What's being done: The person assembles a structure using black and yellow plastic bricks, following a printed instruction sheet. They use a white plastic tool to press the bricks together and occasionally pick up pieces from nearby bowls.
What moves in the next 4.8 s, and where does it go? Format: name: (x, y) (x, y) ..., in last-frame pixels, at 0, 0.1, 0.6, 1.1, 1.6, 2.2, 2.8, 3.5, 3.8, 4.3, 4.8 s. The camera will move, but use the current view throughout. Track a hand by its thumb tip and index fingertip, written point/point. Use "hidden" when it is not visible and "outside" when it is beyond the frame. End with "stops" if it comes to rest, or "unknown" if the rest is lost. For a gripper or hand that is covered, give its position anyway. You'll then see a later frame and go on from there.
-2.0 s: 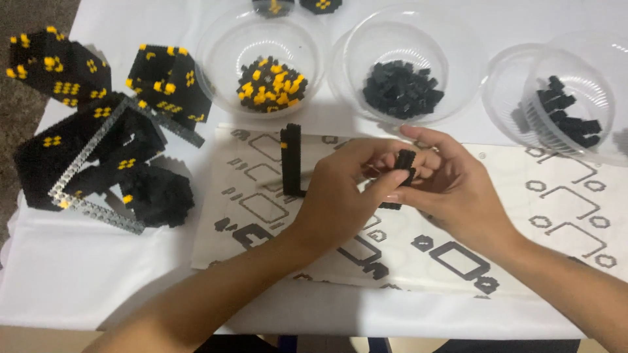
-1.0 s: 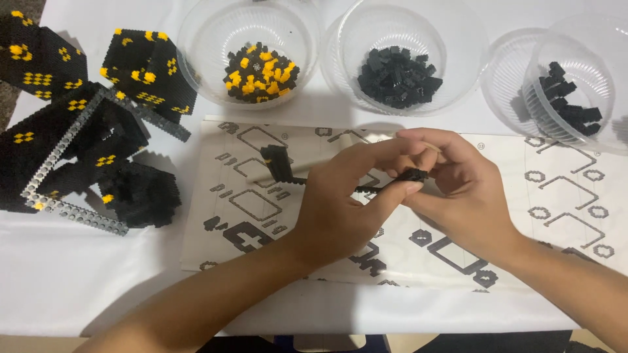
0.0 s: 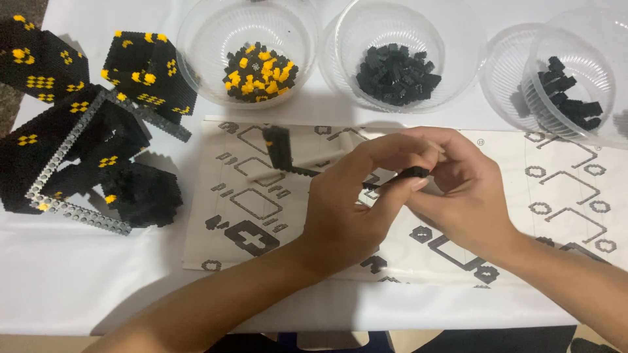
U-shaped black brick frame: (367, 185) (370, 186) (367, 208) (370, 217) (447, 152) (430, 152) (431, 151) (433, 152) stops
white plastic mallet: (324, 159) (324, 159) (324, 159) (324, 159) (324, 159) (318, 219) (340, 216) (337, 213) (340, 215) (345, 214) (348, 218)
left hand: (412, 177)/(419, 151) (414, 174)/(423, 149) (388, 165)/(402, 127) (389, 166)/(404, 126) (316, 131)/(321, 119) (303, 237)/(317, 204) (274, 240)/(325, 205) (281, 234)/(317, 205) (286, 242)/(328, 207) (290, 241)/(327, 213) (303, 244)/(331, 214)
right hand: (397, 185)/(405, 139) (393, 185)/(405, 144) (402, 182)/(397, 161) (402, 183)/(397, 168) (426, 192)/(464, 230) (371, 232)/(362, 195) (373, 226)/(366, 197) (372, 226)/(368, 198) (373, 228)/(367, 199) stops

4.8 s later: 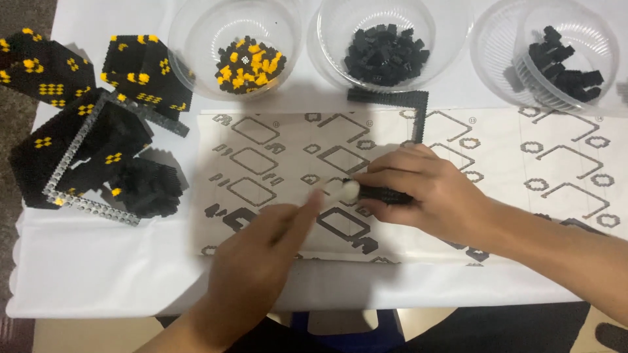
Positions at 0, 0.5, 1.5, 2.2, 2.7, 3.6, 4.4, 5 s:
U-shaped black brick frame: (419, 132) (421, 133) (419, 134) (393, 126) (394, 175) (391, 183) (365, 228) (358, 244)
white plastic mallet: (331, 199) (331, 196) (332, 201) (336, 67) (289, 57) (329, 127) (335, 113) (335, 113)
left hand: (292, 226)/(313, 195) (280, 217)/(316, 191) (287, 225)/(323, 190) (326, 109)/(333, 67) (284, 89)/(291, 75) (297, 141)/(322, 116) (342, 146)/(342, 158) (359, 155)/(330, 184)
right hand: (364, 209)/(357, 181) (366, 211)/(359, 182) (363, 212)/(357, 186) (451, 136)/(430, 115) (473, 91)/(444, 112) (449, 95)/(417, 118) (385, 154)/(362, 159) (370, 177)/(353, 182)

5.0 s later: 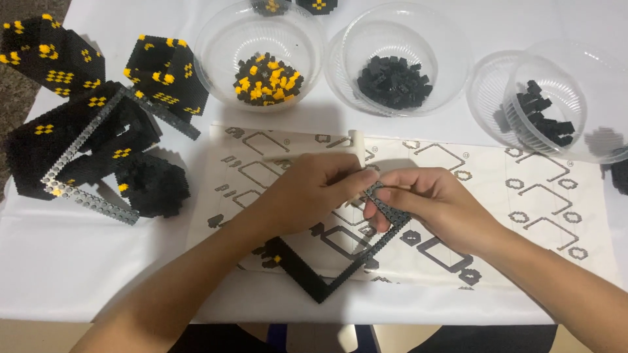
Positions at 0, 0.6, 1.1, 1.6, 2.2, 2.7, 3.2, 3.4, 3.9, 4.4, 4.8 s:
U-shaped black brick frame: (365, 258) (367, 256) (366, 237) (362, 238) (363, 237) (363, 236) (363, 235) (363, 235) (362, 236) (356, 235) (354, 233)
small black brick piece: hidden hidden hidden (354, 155) (355, 162) (357, 161) (358, 156) (360, 158) (361, 161) (361, 163) (369, 171)
left hand: (373, 174)/(342, 199) (379, 166)/(369, 212) (345, 138)/(350, 149) (359, 160)/(378, 141) (362, 167)/(368, 153) (360, 170)/(368, 151) (360, 165)/(368, 144) (357, 166)/(368, 147) (357, 169)/(368, 149) (357, 174)/(368, 151) (366, 182)/(374, 160)
right hand: (379, 196)/(361, 199) (369, 196)/(352, 196) (383, 181)/(380, 162) (387, 179)/(383, 161) (385, 175)/(379, 162) (386, 175)/(378, 162) (389, 174)/(379, 164) (389, 174)/(379, 163) (377, 191)/(365, 179) (378, 194)/(369, 180) (382, 185)/(369, 174)

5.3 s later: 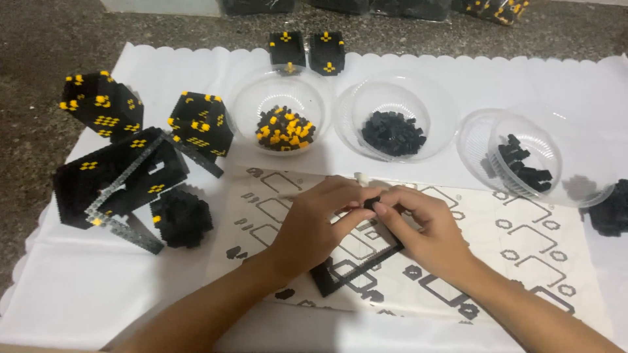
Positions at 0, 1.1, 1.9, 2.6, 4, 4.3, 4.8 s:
small black brick piece: (371, 203) (378, 204) (376, 205) (381, 205) (378, 208) (369, 193) (336, 174)
left hand: (372, 211)/(377, 194) (373, 215)/(380, 191) (369, 212)/(377, 189) (368, 208)/(366, 178) (370, 214)/(375, 188) (364, 198)/(363, 184) (335, 177)/(343, 163)
right hand: (376, 213)/(367, 218) (382, 216)/(372, 213) (382, 215)/(373, 210) (381, 218)/(384, 194) (380, 222)/(382, 199) (393, 209)/(398, 187) (400, 192)/(395, 187)

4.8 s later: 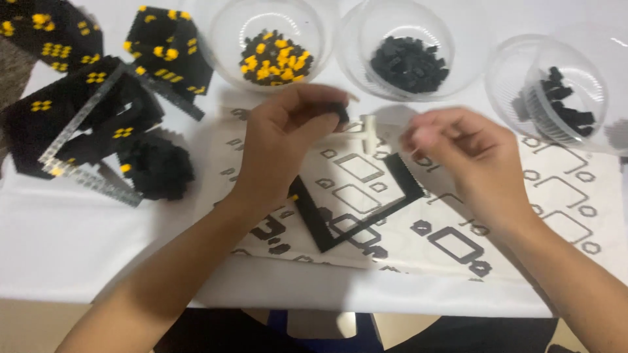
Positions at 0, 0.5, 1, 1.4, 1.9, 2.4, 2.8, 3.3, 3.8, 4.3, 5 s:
U-shaped black brick frame: (371, 221) (369, 226) (363, 209) (365, 203) (358, 202) (359, 201) (367, 219) (381, 217) stops
small black brick piece: (338, 114) (318, 95) (322, 100) (326, 102) (328, 105) (333, 106) (331, 107) (373, 140) (384, 162) (387, 192) (398, 164)
left hand: (336, 119)/(346, 99) (314, 99)/(320, 78) (319, 101)/(325, 86) (321, 107)/(330, 89) (324, 108)/(335, 95) (326, 109)/(337, 96) (326, 109)/(339, 96) (373, 150)/(372, 116) (384, 171)/(394, 154) (390, 198)/(396, 203) (401, 180)/(402, 141)
right hand: (417, 138)/(410, 131) (393, 240)/(370, 158) (393, 224)/(374, 162) (393, 220)/(375, 164) (384, 254)/(397, 225) (387, 253)/(398, 222) (387, 260)/(402, 233) (393, 173)/(393, 141) (399, 163)/(395, 158) (404, 197)/(393, 176) (408, 156)/(394, 142)

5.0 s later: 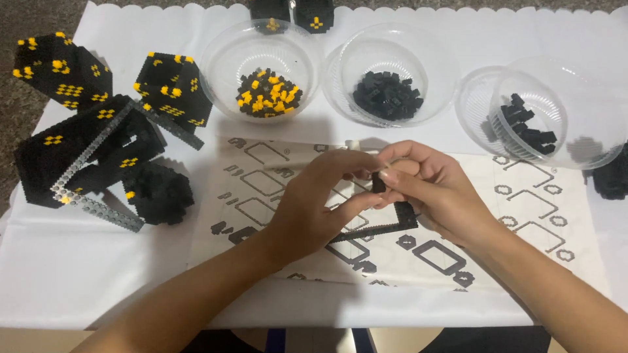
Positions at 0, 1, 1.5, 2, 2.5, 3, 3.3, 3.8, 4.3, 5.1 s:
small black brick piece: (378, 182) (378, 174) (377, 178) (381, 187) (383, 192) (382, 183) (376, 184) (377, 179) (383, 166) (393, 149)
left hand: (379, 197)/(377, 162) (370, 188)/(374, 157) (366, 182)/(373, 165) (368, 185)/(376, 180) (364, 189)/(376, 190) (369, 184)/(384, 170) (373, 184)/(385, 162) (369, 179)/(381, 170) (363, 175)/(364, 171) (337, 151)/(349, 143)
right hand: (387, 175)/(375, 164) (383, 186)/(387, 150) (380, 188)/(388, 155) (371, 195)/(373, 199) (372, 204)/(365, 210) (371, 194)/(365, 206) (370, 200)/(369, 216) (375, 186)/(371, 199) (371, 189)/(371, 169) (399, 155)/(390, 141)

